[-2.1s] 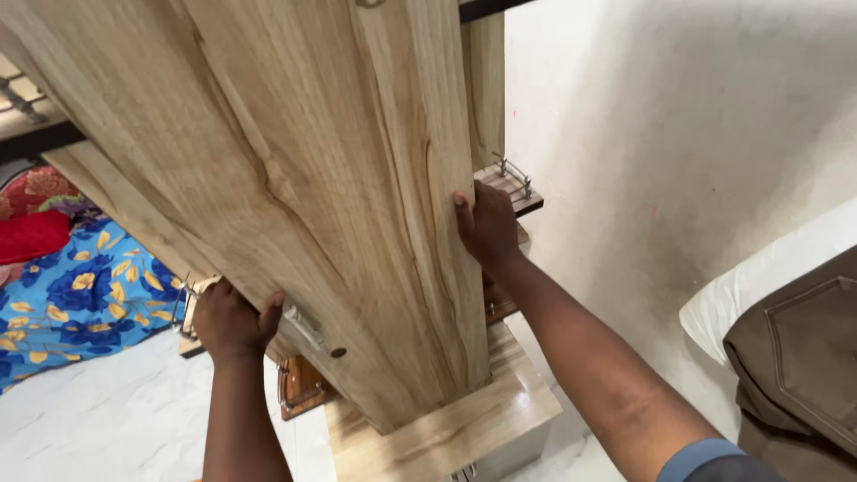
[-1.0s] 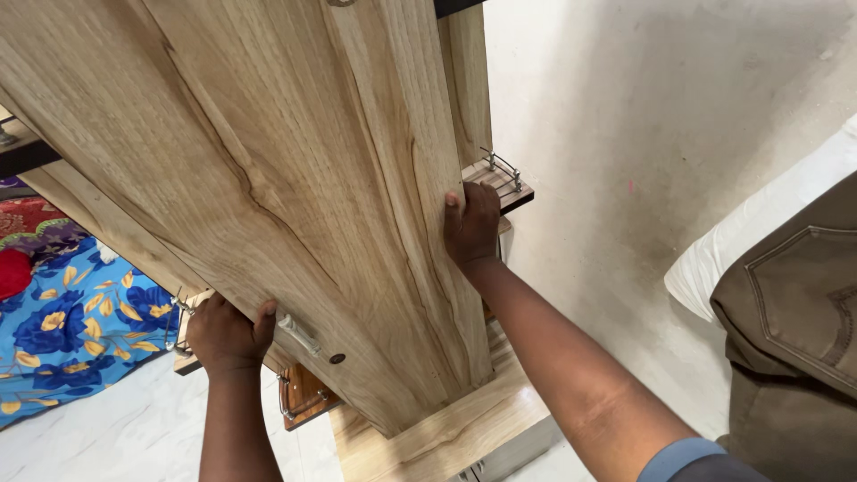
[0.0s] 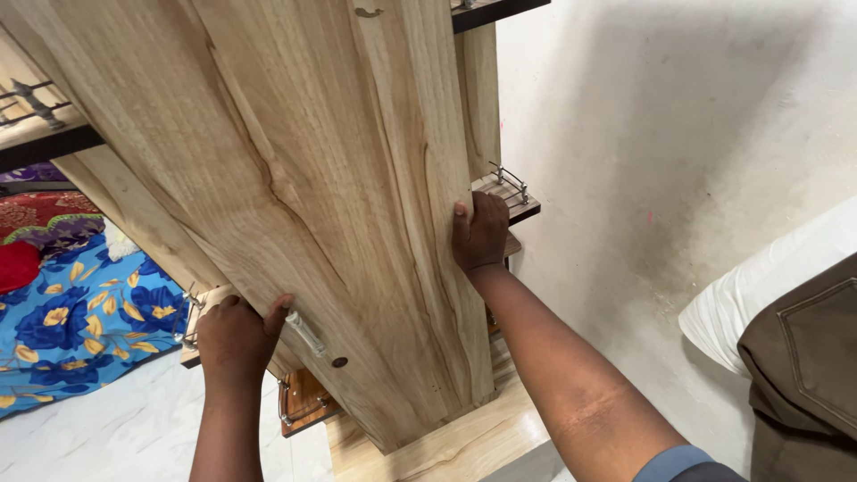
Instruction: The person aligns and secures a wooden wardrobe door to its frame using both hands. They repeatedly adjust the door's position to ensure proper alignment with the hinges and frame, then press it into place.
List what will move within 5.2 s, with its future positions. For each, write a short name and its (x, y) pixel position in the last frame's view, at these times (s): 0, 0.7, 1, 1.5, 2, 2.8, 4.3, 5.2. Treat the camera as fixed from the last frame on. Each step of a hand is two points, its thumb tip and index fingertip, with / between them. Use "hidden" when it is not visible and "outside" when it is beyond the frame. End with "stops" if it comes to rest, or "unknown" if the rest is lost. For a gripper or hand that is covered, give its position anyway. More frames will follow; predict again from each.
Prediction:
left hand: (291, 298)/(255, 309) (299, 314)/(248, 312) (296, 310)/(249, 306) (295, 312)/(248, 306) (292, 308)/(253, 298) (292, 305)/(252, 295) (289, 318)/(239, 322) (294, 327)/(236, 342)

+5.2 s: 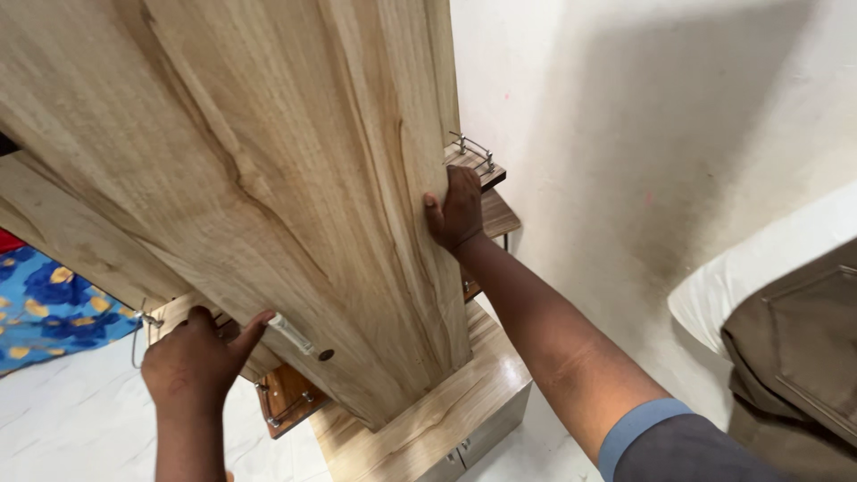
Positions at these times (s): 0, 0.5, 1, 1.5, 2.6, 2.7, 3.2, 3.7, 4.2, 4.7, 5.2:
left hand: (274, 321)/(213, 342) (270, 330)/(201, 358) (262, 329)/(201, 339) (261, 329)/(202, 340) (260, 325)/(207, 342) (260, 324)/(206, 340) (259, 324)/(206, 341) (260, 324)/(204, 341) (262, 325)/(207, 340) stops
right hand: (425, 193)/(438, 172) (412, 188)/(420, 170) (408, 175)/(420, 180) (409, 174)/(421, 187) (419, 177)/(427, 183) (420, 176)/(428, 182) (421, 177)/(424, 179) (419, 178)/(421, 175) (418, 178)/(420, 174) (418, 175)/(422, 180) (420, 188)/(430, 177)

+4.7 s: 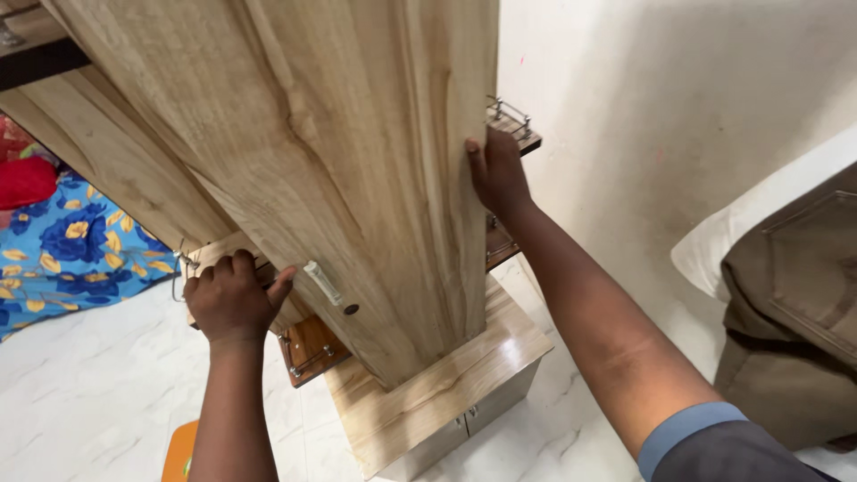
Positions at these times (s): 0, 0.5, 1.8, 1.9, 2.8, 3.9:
left hand: (296, 266)/(246, 269) (297, 264)/(249, 266) (292, 257)/(249, 257) (293, 257)/(250, 256) (294, 259)/(250, 258) (290, 253)/(252, 251)
right hand: (469, 136)/(472, 143) (469, 151)/(481, 141) stops

